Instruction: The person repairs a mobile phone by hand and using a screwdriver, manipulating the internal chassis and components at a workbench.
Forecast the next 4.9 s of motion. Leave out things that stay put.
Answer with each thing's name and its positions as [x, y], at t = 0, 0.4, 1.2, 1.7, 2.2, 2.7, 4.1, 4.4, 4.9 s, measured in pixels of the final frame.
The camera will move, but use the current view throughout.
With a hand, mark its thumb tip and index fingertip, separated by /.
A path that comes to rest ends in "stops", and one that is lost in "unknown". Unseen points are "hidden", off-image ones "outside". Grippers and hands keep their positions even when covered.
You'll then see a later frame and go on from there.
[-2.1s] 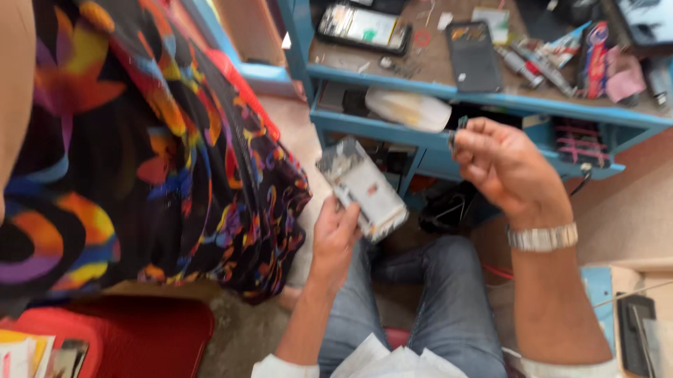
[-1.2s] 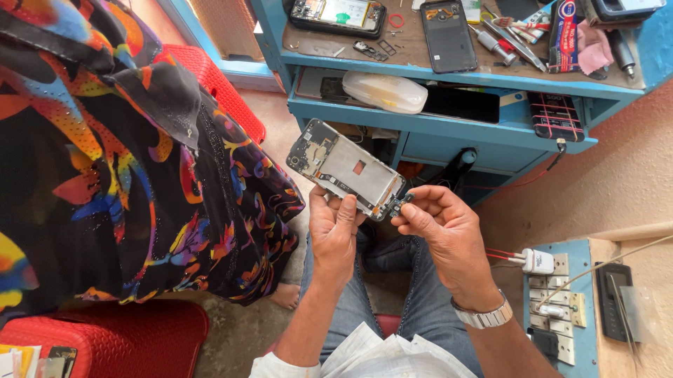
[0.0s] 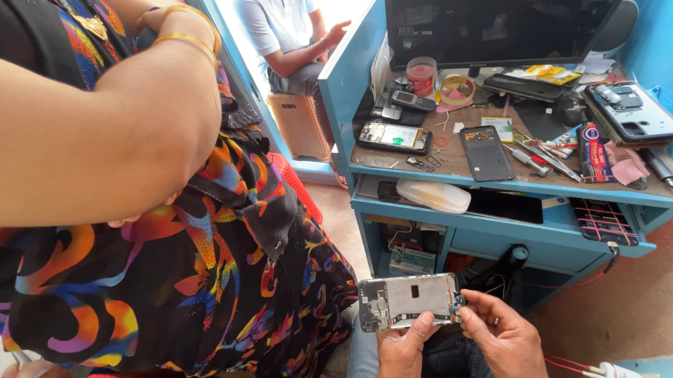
opened phone chassis: [409, 301] [412, 303] [415, 331] [393, 352] [458, 327] [502, 283] [471, 322] [454, 337] [405, 342]
small green circuit board: [457, 306] [464, 302] [508, 259] [457, 164] stops
left hand: [427, 316]/[416, 291] [430, 319]/[426, 298] [428, 346]/[419, 323] [403, 368]/[397, 338] [464, 337]/[462, 317] [498, 347]/[488, 298] [428, 268]/[438, 272] [409, 288]/[418, 288] [363, 301]/[372, 300]
right hand: [465, 313]/[463, 295] [472, 313]/[468, 296] [512, 256]/[511, 241] [461, 158]/[465, 157] [495, 345]/[476, 340] [522, 321]/[507, 311] [494, 353]/[478, 342] [568, 248]/[568, 241] [582, 175]/[600, 164]

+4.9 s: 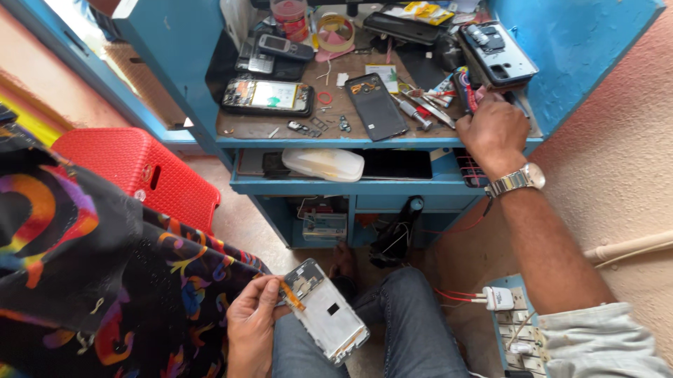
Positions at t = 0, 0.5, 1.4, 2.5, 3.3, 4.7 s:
opened phone chassis: [325, 311] [330, 304] [408, 318] [404, 326] [404, 326] [413, 324]
red and black glue tube: [466, 89] [488, 69] [446, 317] [408, 314] [450, 306] [463, 339]
left hand: [273, 283]/[285, 278] [280, 272]/[292, 269] [386, 277]/[387, 278] [394, 294]/[402, 290] [323, 150]/[318, 144] [398, 311]/[393, 304]
right hand: [468, 116]/[482, 103] [496, 105]/[504, 90] [464, 333]/[458, 325] [419, 324]/[408, 317] [463, 320]/[442, 308] [461, 349]/[463, 344]

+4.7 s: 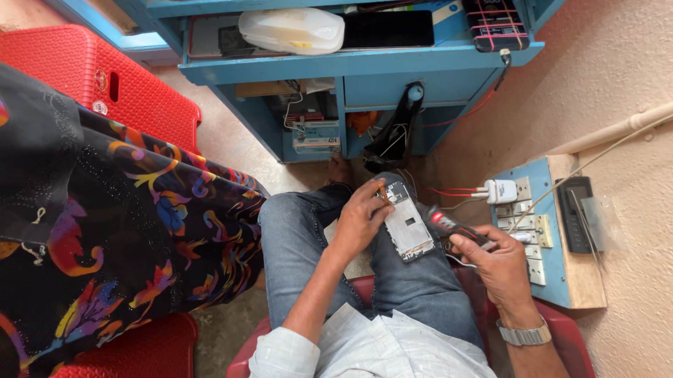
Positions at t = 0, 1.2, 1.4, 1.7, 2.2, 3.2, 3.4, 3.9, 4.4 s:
red and black glue tube: [457, 230] [408, 215] [410, 216] [412, 222] [415, 228] [429, 211] [421, 215] [413, 220] [416, 233]
right hand: [455, 239]/[457, 235] [408, 216]/[419, 219] [411, 217]/[430, 224] [413, 222]/[427, 225] [416, 231]/[418, 225] [432, 215]/[429, 204] [421, 220]/[420, 211] [413, 224]/[412, 212] [416, 236]/[417, 226]

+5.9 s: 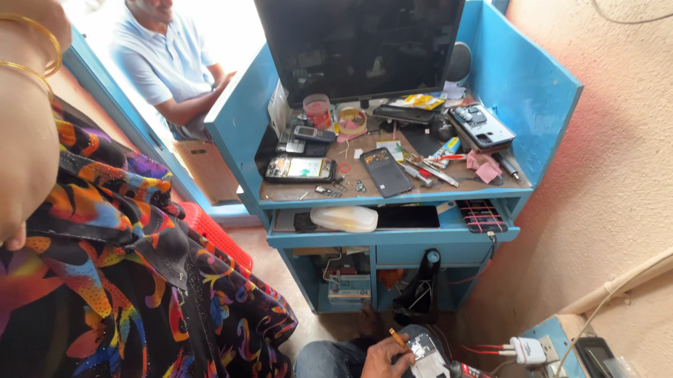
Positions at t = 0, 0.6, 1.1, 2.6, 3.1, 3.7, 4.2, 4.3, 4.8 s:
red and black glue tube: [466, 371] hidden hidden [490, 352] [461, 344] [371, 342] [325, 358] [330, 362] [329, 373]
left hand: [413, 356]/[409, 348] [417, 340]/[414, 337] [421, 369]/[417, 356] [366, 359]/[376, 342] [387, 352]/[395, 341] [362, 343]/[368, 316] [334, 373]/[326, 343] [337, 376]/[328, 348] [334, 377]/[328, 351]

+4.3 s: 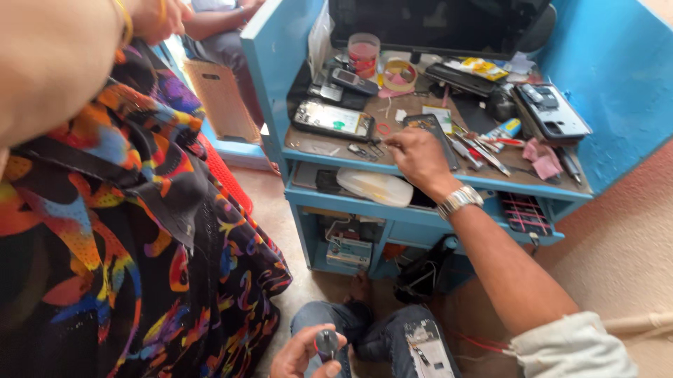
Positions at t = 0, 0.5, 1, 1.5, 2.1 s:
red and black glue tube: [328, 347] [325, 355] [331, 327] [337, 336] [347, 349]
thin metal pin: hidden hidden [363, 304] [366, 319] hidden
left hand: [335, 363]/[327, 331] [329, 362]/[326, 332] [352, 333]/[335, 293] [355, 347]/[341, 305] [356, 360]/[352, 320]
right hand: [390, 148]/[387, 142] [371, 150]/[378, 144] [373, 301]/[365, 300] [379, 315]/[372, 311] [374, 343]/[368, 331]

